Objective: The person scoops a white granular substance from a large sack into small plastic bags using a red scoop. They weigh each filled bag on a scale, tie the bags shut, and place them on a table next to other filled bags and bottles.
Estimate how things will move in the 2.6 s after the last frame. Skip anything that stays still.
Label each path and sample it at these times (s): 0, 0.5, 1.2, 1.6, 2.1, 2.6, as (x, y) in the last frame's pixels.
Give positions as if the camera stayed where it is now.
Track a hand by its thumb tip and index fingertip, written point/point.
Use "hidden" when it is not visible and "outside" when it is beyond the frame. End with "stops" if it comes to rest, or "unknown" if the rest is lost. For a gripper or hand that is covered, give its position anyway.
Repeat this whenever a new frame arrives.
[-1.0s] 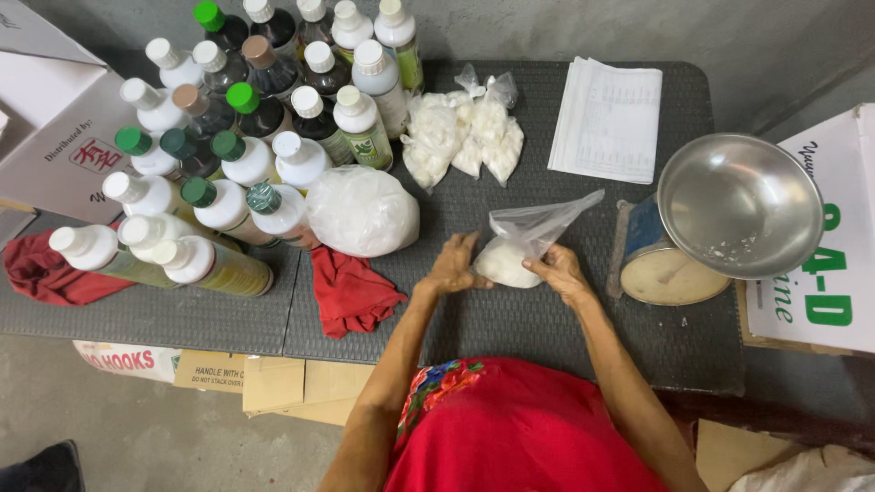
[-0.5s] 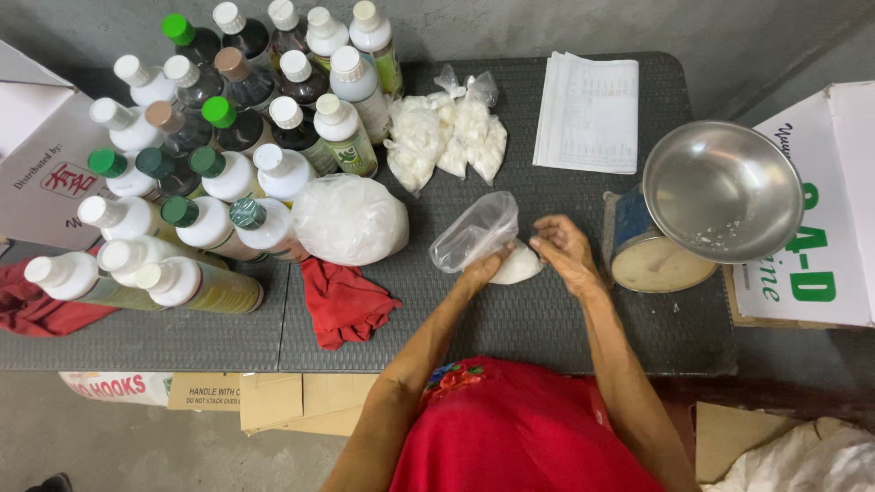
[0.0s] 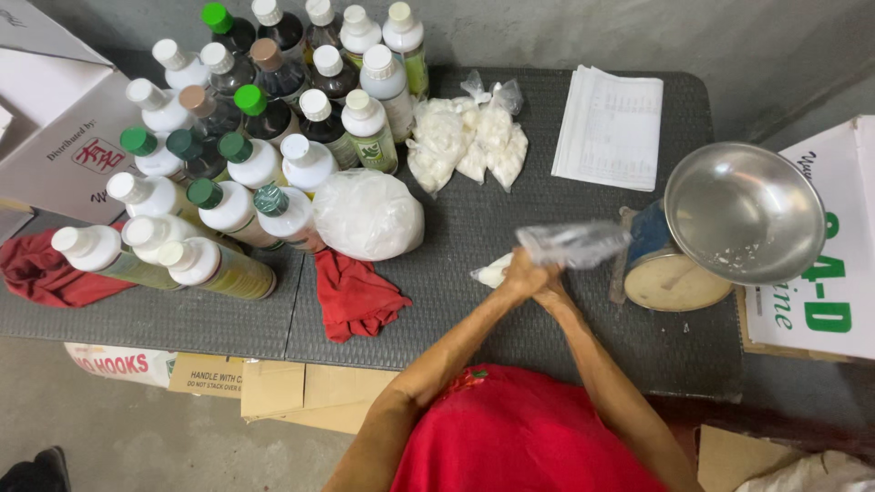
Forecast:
clear plastic bag of white granules: (520, 261) (530, 267) (529, 228) (531, 254) (536, 267) (529, 266)
left hand: (556, 265)/(556, 250) (511, 300)/(491, 243) (513, 230)/(513, 214) (511, 278)/(491, 237) (534, 268)/(535, 256) (534, 258)/(534, 247)
right hand: (505, 285)/(526, 250) (531, 252)/(534, 240) (532, 201)/(541, 197) (529, 239)/(536, 234) (532, 252)/(538, 245) (541, 282)/(546, 243)

